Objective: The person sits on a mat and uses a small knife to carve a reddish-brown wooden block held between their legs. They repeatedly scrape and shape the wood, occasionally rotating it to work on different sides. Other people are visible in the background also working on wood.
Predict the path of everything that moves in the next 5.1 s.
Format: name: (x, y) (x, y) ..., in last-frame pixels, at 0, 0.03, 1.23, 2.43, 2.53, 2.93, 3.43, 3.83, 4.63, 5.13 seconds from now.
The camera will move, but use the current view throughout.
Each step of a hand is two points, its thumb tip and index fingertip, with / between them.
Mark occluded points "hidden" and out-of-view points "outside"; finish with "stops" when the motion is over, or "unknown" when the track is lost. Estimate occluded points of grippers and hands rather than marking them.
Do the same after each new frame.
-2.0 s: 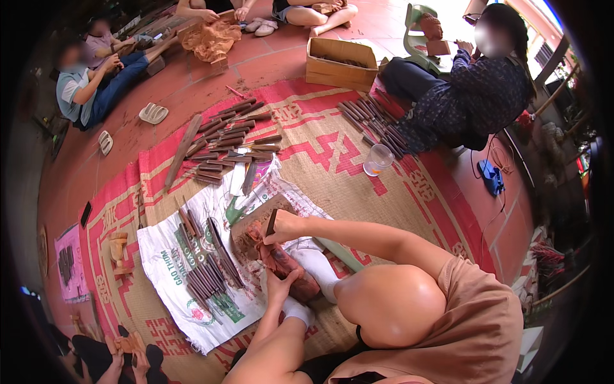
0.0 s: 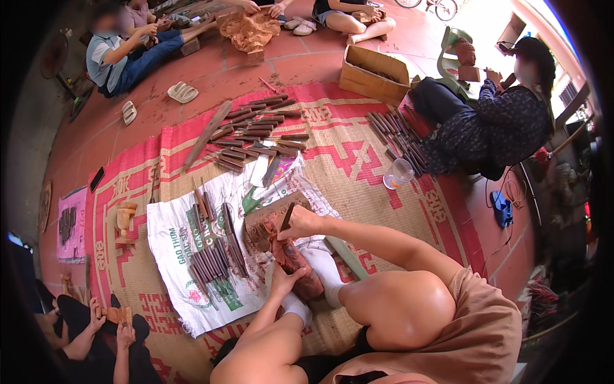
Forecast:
dark-handled carving knife: (287, 218) (286, 217) (283, 228) (292, 219) (291, 220) (289, 224) (291, 221) (315, 212) (319, 218) (320, 218)
left hand: (306, 269)/(284, 250) (304, 270)/(282, 252) (305, 269)/(284, 254) (306, 269)/(283, 252) (306, 269)/(283, 252) (305, 270)/(284, 252) (303, 270)/(281, 253) (300, 272)/(275, 243) (290, 267)/(277, 246) (286, 268)/(271, 248)
right hand: (282, 237)/(282, 232) (279, 238)/(279, 233) (277, 243)/(280, 236) (280, 236)/(283, 231) (278, 237)/(282, 232) (277, 237)/(283, 233) (278, 237)/(281, 234) (296, 220)/(296, 226) (298, 221)/(304, 220) (297, 222)/(302, 224)

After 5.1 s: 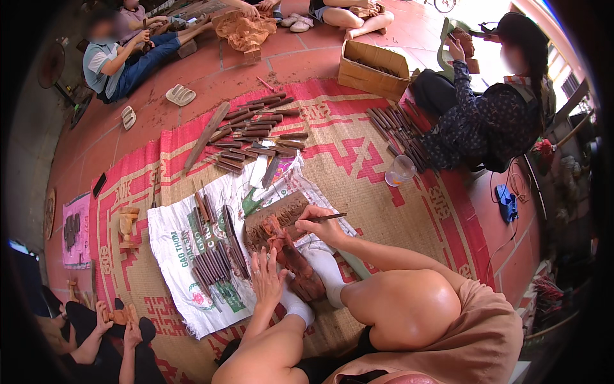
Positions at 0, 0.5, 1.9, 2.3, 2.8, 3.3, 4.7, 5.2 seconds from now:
dark-handled carving knife: (321, 218) (321, 218) (323, 218) (316, 237) (301, 245) (301, 244) (294, 256) (288, 255)
left hand: (288, 269)/(273, 249) (286, 268)/(277, 248) (294, 271)/(288, 253) (280, 255)/(281, 247) (290, 257)/(287, 260) (293, 259)/(287, 254) (303, 274)/(307, 263) (309, 272)/(308, 265)
right hand: (298, 223)/(303, 225) (297, 223)/(302, 225) (298, 223)/(301, 224) (303, 235)/(304, 231) (298, 246)/(299, 242) (298, 245)/(296, 240) (301, 250)/(293, 247) (304, 257)/(296, 252)

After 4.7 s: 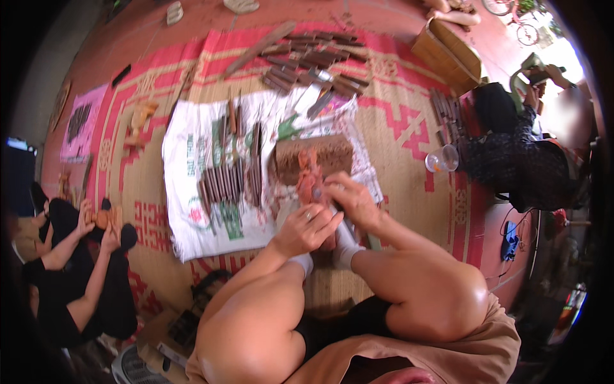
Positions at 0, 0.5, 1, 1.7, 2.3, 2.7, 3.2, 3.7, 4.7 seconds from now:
dark-handled carving knife: (326, 201) (318, 197) (317, 192) (316, 196) (317, 198) (315, 192) (320, 193) (330, 183) (348, 166)
left hand: (329, 223)/(339, 213) (334, 223)/(336, 216) (330, 218)/(328, 214) (339, 214)/(334, 210) (335, 215)/(331, 209) (336, 214)/(333, 208) (332, 213)/(331, 207) (308, 202)/(306, 197) (297, 208)/(306, 186)
right hand: (334, 197)/(328, 190) (333, 205)/(327, 196) (327, 203)/(318, 186) (328, 200)/(319, 188) (324, 202)/(316, 189) (325, 198)/(318, 185) (321, 200)/(315, 187) (302, 212)/(304, 201) (327, 177)/(326, 181)

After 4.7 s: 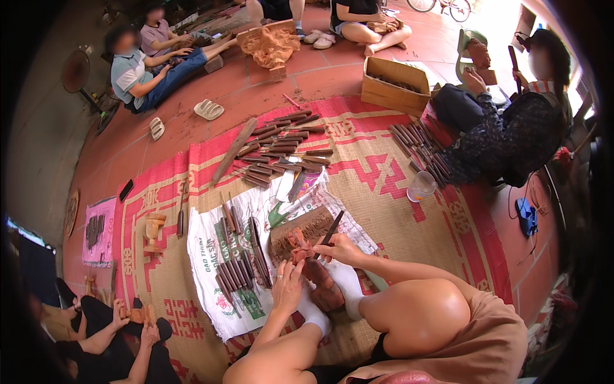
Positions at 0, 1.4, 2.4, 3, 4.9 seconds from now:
dark-handled carving knife: (330, 232) (332, 228) (337, 236) (336, 238) (355, 217)
left hand: (301, 280)/(301, 260) (296, 274)/(309, 252) (308, 293)/(309, 279) (299, 293)/(300, 279) (312, 269)/(305, 263)
right hand: (315, 247)/(316, 251) (317, 246)/(320, 248) (317, 250)/(324, 253) (317, 251)/(320, 254) (335, 231)/(337, 234)

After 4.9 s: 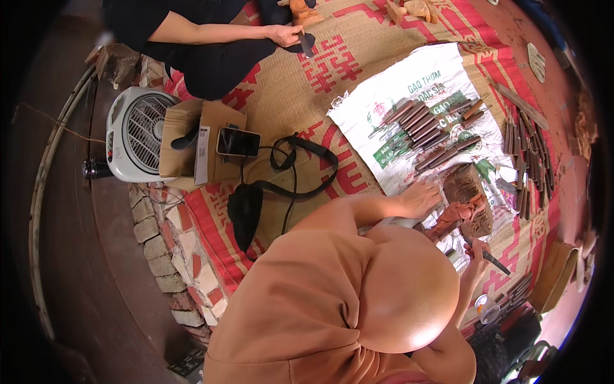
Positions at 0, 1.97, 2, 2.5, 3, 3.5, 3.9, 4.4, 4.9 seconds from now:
dark-handled carving knife: (490, 259) (486, 251) (487, 252) (499, 245) (483, 227) (482, 217) (483, 216) (489, 216) (482, 219)
left hand: (430, 209)/(435, 201) (420, 194)/(419, 191) (419, 194)/(419, 191) (411, 208)/(412, 204) (413, 241)/(406, 222) stops
right hand: (478, 240)/(473, 239) (473, 237)/(470, 244) (474, 236)/(470, 244) (484, 233)/(486, 232) (467, 220)/(471, 218) stops

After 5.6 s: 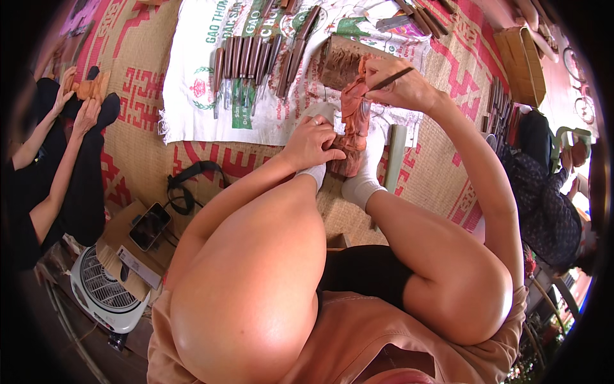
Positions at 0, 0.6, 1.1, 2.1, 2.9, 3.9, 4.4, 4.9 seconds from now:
dark-handled carving knife: (390, 80) (398, 78) (395, 76) (403, 73) (400, 78) (377, 76) (394, 60) (413, 83)
reddish-brown carved wooden figure: (355, 116) (355, 117) (355, 117) (357, 116) (354, 116) (353, 117) (357, 116) (337, 108)
left hand: (343, 160)/(320, 149) (343, 160)/(321, 147) (343, 160)/(321, 147) (343, 158)/(321, 146) (342, 158)/(321, 147) (342, 159)/(319, 147) (345, 159)/(324, 146) (327, 154)/(307, 144)
right hand: (373, 94)/(375, 86) (370, 92)/(375, 85) (371, 90)/(374, 84) (375, 87)/(376, 81) (374, 85)/(372, 80) (360, 84)/(364, 74) (373, 75)/(381, 79) (383, 83)/(384, 88)

